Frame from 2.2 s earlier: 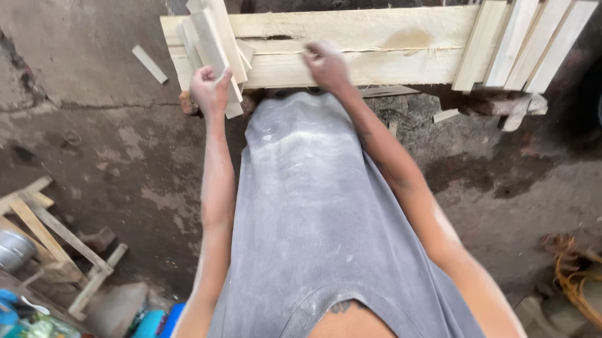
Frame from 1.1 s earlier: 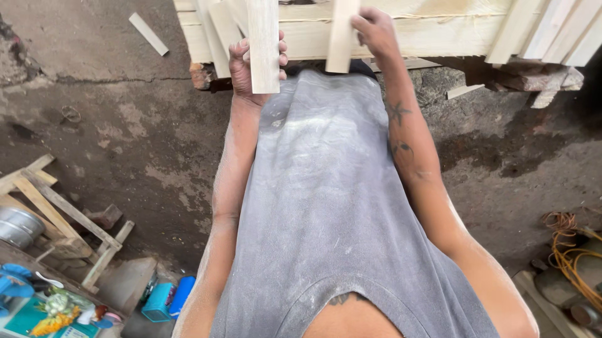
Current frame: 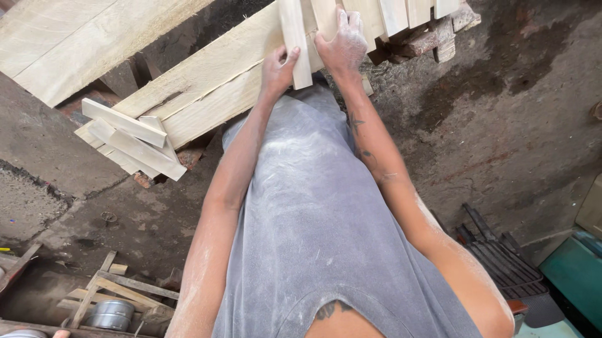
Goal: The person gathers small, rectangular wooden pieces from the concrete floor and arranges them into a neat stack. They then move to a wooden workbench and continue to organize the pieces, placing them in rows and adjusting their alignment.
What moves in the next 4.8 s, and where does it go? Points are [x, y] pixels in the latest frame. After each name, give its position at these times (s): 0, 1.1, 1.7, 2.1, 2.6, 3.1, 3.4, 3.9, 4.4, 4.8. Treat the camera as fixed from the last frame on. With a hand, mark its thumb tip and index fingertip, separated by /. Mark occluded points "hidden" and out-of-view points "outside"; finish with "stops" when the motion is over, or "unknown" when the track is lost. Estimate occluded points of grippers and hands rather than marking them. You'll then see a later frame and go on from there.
pale wooden slat: [294, 39] [308, 33] [312, 35] [314, 39] [313, 35] [305, 26] [311, 50] stops
pale wooden slat: [325, 17] [334, 25] [337, 30] [334, 36] [335, 41] stops
pale wooden slat: [124, 122] [124, 122] [124, 122] [124, 122] [124, 122] [124, 122] [124, 122] [140, 136] [142, 128] [252, 85]
pale wooden slat: [138, 150] [138, 150] [138, 150] [138, 150] [138, 150] [138, 150] [138, 150] [145, 157] [143, 153] [146, 161]
left hand: [296, 48]/[297, 52] [317, 49]/[300, 32] [317, 47]/[289, 20] [323, 55]/[312, 21] [327, 56]/[318, 20] [320, 57]/[312, 20] [252, 89]/[234, 72] [157, 156]/[137, 161] [155, 154]/[150, 163] [151, 160]/[151, 168]
right hand: [319, 33]/[341, 7] [328, 38]/[345, 26] [327, 43]/[342, 23] [347, 31]/[359, 18] [351, 25]/[372, 13] [361, 18]/[379, 8] [341, 24]/[361, 9] [149, 146]/[141, 132] [158, 137]/[153, 124] [253, 100]/[257, 87]

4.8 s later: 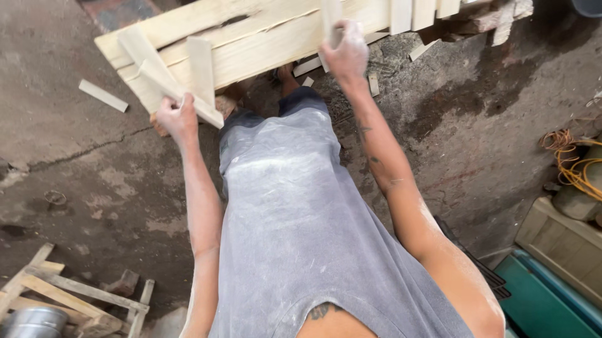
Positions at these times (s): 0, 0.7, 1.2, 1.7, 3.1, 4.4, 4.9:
pale wooden slat: [331, 23] [374, 8] [375, 3] [375, 7] outside [378, 3] [378, 3]
pale wooden slat: [182, 95] [316, 14] outside [349, 12] [344, 7] [341, 8] [339, 18]
left hand: [186, 96]/[184, 106] [327, 16]/[308, 22] [354, 2]/[337, 5] [333, 13]/[322, 4] [342, 13]/[327, 7] [328, 1]/[323, 2] [325, 4]/[321, 9]
right hand: [326, 42]/[336, 27] [389, 18]/[397, 9] [368, 23]/[391, 7] [370, 24]/[388, 4] [360, 25]/[383, 6] [338, 43]/[354, 24] [350, 46]/[358, 25]

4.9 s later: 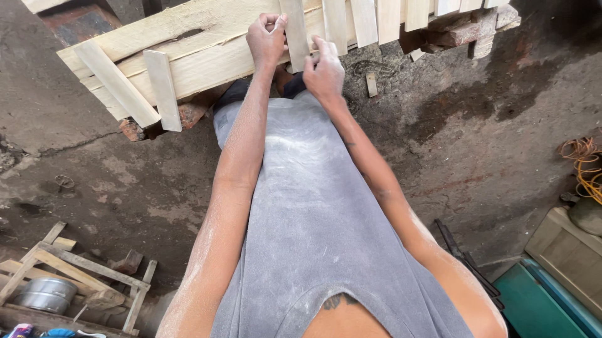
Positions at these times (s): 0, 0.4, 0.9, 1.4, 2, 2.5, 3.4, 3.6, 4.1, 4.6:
pale wooden slat: [295, 32] [302, 29] [296, 19] [304, 22] stops
short pale wooden slat: [163, 90] [163, 90] [163, 90] [163, 90] [171, 80] [261, 32] [271, 25] [276, 32] [274, 24] [270, 23]
pale wooden slat: [118, 84] [118, 84] [118, 84] [118, 84] [106, 72] [237, 22] [248, 36] [252, 40] [241, 28] [236, 28]
left hand: [283, 16]/[281, 21] [286, 10]/[285, 14] [301, 21]/[284, 11] [190, 52]/[175, 46] [135, 83]/[104, 75] [251, 38]/[223, 28] [260, 39]/[234, 30] [255, 40]/[229, 29] [262, 36]/[227, 24] [245, 43]/[232, 35]
right hand: [309, 60]/[317, 39] [321, 74]/[326, 63] [323, 43]/[331, 24] [246, 71]/[250, 58] [172, 71]/[184, 60] [261, 23]/outside [263, 25]/[270, 2] [273, 15]/[284, 0] [266, 40]/[276, 18] [265, 37]/[276, 12]

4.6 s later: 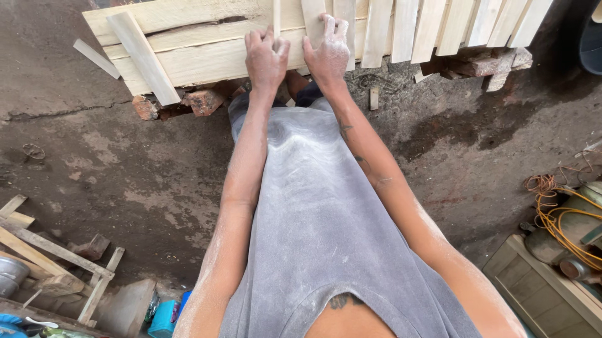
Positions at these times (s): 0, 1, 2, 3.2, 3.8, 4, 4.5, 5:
pale wooden slat: [345, 28] [345, 28] [345, 28] [348, 19] [349, 17] [343, 19] [343, 19] hidden
pale wooden slat: [277, 23] [285, 44] [289, 37] stops
pale wooden slat: [144, 58] [144, 58] [144, 58] [144, 58] [144, 58] [144, 58] [146, 41] [261, 49]
left hand: [283, 40]/[271, 29] [280, 38]/[269, 24] [285, 37]/[274, 23] [281, 45]/[268, 30] [301, 42]/[273, 22] [272, 43]/[247, 29] [160, 65]/[140, 59] [209, 97]/[197, 76]
right hand: [306, 38]/[323, 16] [305, 33]/[327, 12] [305, 36]/[327, 15] [336, 19]/[362, 3] [337, 19]/[364, 6] [314, 27]/[334, 10] [154, 71]/[166, 48] [244, 34]/[269, 31]

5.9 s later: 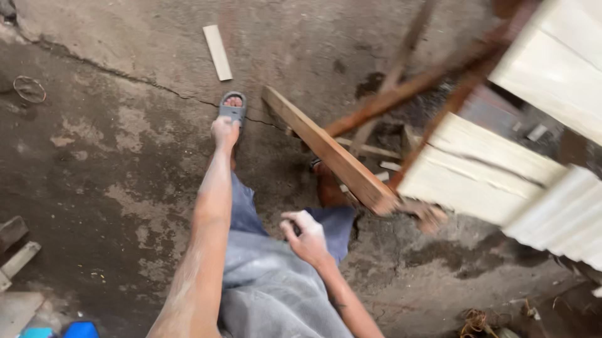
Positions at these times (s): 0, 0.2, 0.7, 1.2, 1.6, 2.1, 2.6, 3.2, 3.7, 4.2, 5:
short pale wooden slat: [217, 53] [217, 53] [218, 49] [263, 119] [309, 163] [515, 198] [517, 197] [523, 204] [523, 204] [523, 204] hidden
left hand: [239, 117]/[232, 113] [227, 85]/[218, 86] [231, 62]/[216, 59] [271, 128]/[252, 115] [308, 166]/[297, 151] [219, 193]/[210, 202] [139, 190]/[139, 203] outside outside outside unknown
right hand: [285, 225]/[287, 218] [271, 204]/[275, 197] [272, 181]/[274, 180] [254, 184]/[271, 171] [299, 202]/[307, 194] [494, 217]/[489, 211] [499, 218]/[488, 217] [308, 127]/[299, 134] outside outside outside

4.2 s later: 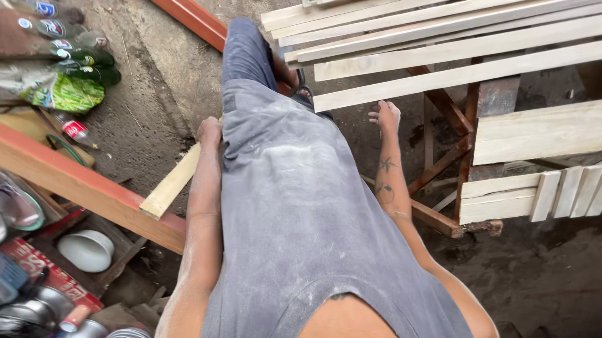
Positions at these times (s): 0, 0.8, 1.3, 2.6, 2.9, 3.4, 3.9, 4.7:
left hand: [224, 119]/[219, 122] outside outside outside outside outside outside outside
right hand: [381, 99]/[375, 101] [378, 74]/[382, 76] outside outside outside outside outside outside

